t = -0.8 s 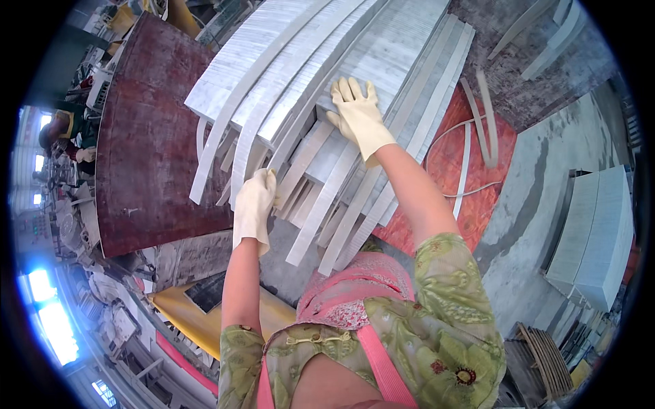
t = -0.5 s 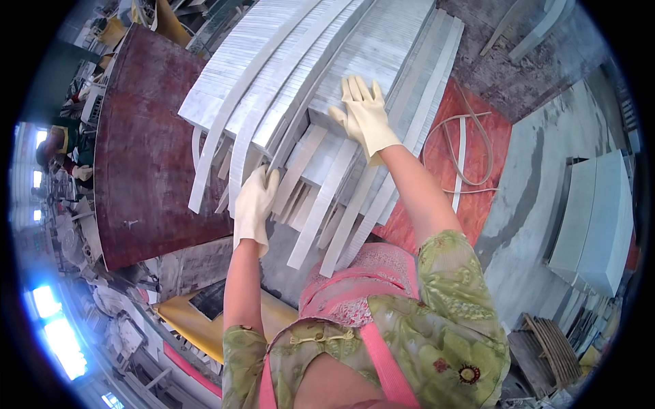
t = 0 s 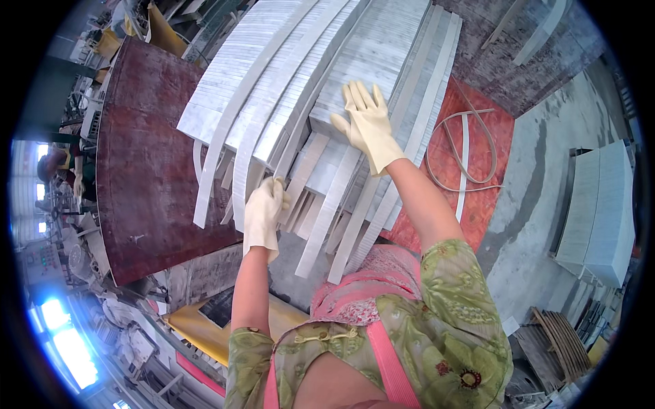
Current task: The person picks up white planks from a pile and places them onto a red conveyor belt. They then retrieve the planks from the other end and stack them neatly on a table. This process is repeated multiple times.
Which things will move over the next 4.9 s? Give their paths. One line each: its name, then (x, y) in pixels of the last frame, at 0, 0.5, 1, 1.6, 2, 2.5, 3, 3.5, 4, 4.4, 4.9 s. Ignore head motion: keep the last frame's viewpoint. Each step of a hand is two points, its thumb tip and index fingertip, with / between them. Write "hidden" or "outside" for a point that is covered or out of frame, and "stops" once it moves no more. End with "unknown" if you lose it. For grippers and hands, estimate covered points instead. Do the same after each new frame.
long thin grey-white strip: (307, 109) (305, 113) (303, 114) (304, 123) stops
left hand: (279, 179)/(280, 188) (276, 180)/(281, 193) (274, 237)/(269, 221) (287, 277)/(288, 263) (286, 277)/(289, 260) (259, 265)/(256, 247) (256, 255)/(258, 239) (278, 221)/(273, 206) (288, 204)/(277, 190) (289, 199)/(279, 189) (284, 197)/(279, 187)
right hand: (333, 117)/(347, 86) (329, 118)/(343, 86) (333, 131)/(344, 103) (361, 158)/(379, 142) (402, 189)/(400, 178) (412, 295)/(408, 296) (395, 276)/(395, 267) (338, 224)/(335, 226) (331, 202)/(332, 216) (331, 198)/(329, 213) (335, 202)/(330, 212)

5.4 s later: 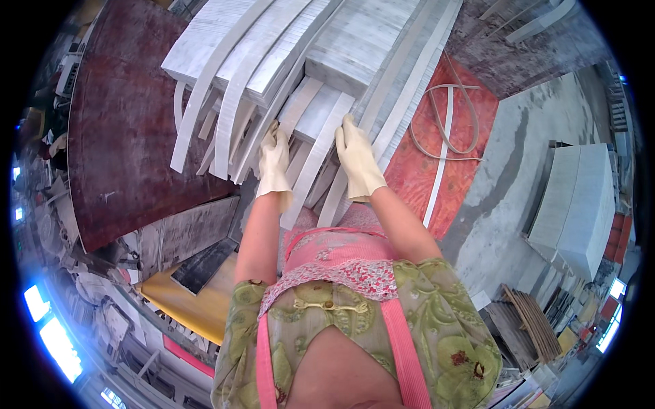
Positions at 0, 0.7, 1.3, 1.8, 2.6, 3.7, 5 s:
long thin grey-white strip: (298, 65) (298, 65) (298, 65) (298, 65) (298, 65) (294, 94) (293, 77)
left hand: (278, 132)/(273, 124) (282, 132)/(274, 123) (282, 131)/(273, 123) (284, 132)/(273, 124) (278, 133)/(271, 125) (244, 180)/(247, 169) (225, 204)/(220, 195)
right hand: (339, 130)/(346, 119) (340, 133)/(349, 116) (341, 127)/(346, 126) (339, 131)/(347, 127) (331, 148)/(347, 115) (369, 201)/(372, 193) (280, 103)/(283, 81)

